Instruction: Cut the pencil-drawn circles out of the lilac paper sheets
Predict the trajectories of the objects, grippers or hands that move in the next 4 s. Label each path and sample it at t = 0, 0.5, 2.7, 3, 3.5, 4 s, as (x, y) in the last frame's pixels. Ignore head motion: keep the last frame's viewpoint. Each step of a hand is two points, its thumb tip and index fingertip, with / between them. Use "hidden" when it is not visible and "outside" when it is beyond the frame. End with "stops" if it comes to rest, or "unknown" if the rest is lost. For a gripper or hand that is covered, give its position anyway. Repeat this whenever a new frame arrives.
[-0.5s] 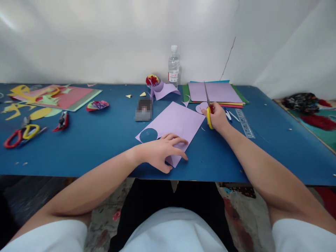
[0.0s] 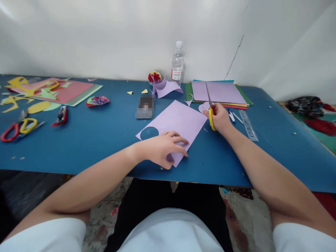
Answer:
lilac paper sheet with drawn circles and cut-outs: (175, 125) (177, 119) (186, 93) (178, 99) (188, 87) (174, 102)
scissors with yellow and red handles: (211, 109) (213, 107) (217, 90) (218, 90) (232, 91) (212, 95)
left hand: (169, 162)/(186, 158) (175, 138)/(176, 138) unknown
right hand: (201, 112)/(208, 111) (199, 108)/(209, 110) (196, 96)/(208, 91) (198, 96)/(209, 88) (212, 89)/(222, 88) (194, 100)/(204, 94)

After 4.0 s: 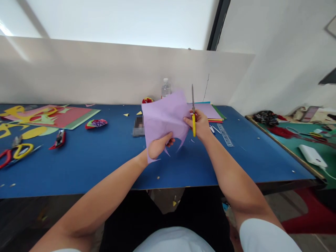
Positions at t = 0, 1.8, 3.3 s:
lilac paper sheet with drawn circles and cut-outs: (166, 120) (123, 97) (123, 103)
scissors with yellow and red handles: (194, 114) (168, 136) (168, 138)
left hand: (175, 130)/(173, 140) (151, 117)/(155, 133) (150, 117)/(154, 131)
right hand: (181, 118)/(188, 113) (160, 139)/(163, 138) (159, 139)/(158, 135)

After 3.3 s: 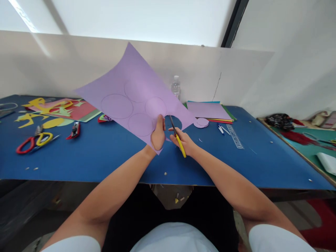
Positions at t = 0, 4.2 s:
lilac paper sheet with drawn circles and cut-outs: (135, 98) (157, 104)
scissors with yellow and red handles: (176, 135) (185, 128)
left hand: (160, 114)/(163, 127) (181, 125)/(182, 124)
right hand: (167, 136)/(166, 132) (181, 126)/(174, 130)

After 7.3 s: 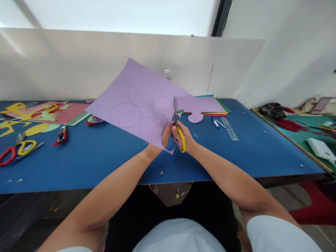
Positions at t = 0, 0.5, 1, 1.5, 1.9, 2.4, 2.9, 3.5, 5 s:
lilac paper sheet with drawn circles and cut-outs: (143, 103) (142, 102) (146, 104) (147, 106) (149, 107) (153, 107) stops

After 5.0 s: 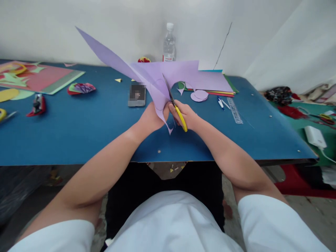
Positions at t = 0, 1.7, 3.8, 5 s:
lilac paper sheet with drawn circles and cut-outs: (150, 76) (149, 76) (155, 78) (131, 52)
left hand: (175, 103)/(167, 112) (168, 108)/(167, 112) (176, 99)/(162, 108) (158, 96)/(153, 104)

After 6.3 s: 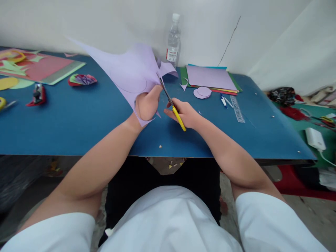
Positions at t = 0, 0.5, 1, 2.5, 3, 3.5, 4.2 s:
lilac paper sheet with drawn circles and cut-outs: hidden hidden (144, 73) (160, 82) (164, 90) (146, 82) (137, 65)
scissors with yellow and red handles: (172, 104) (173, 104) (173, 105) (185, 93) (196, 91) (189, 90) (173, 100)
right hand: (160, 112)/(170, 110) (161, 114)/(170, 109) (160, 112)/(169, 109) (175, 83)/(174, 101) (178, 84)/(184, 90) (174, 87)/(183, 89) (166, 101)/(166, 106)

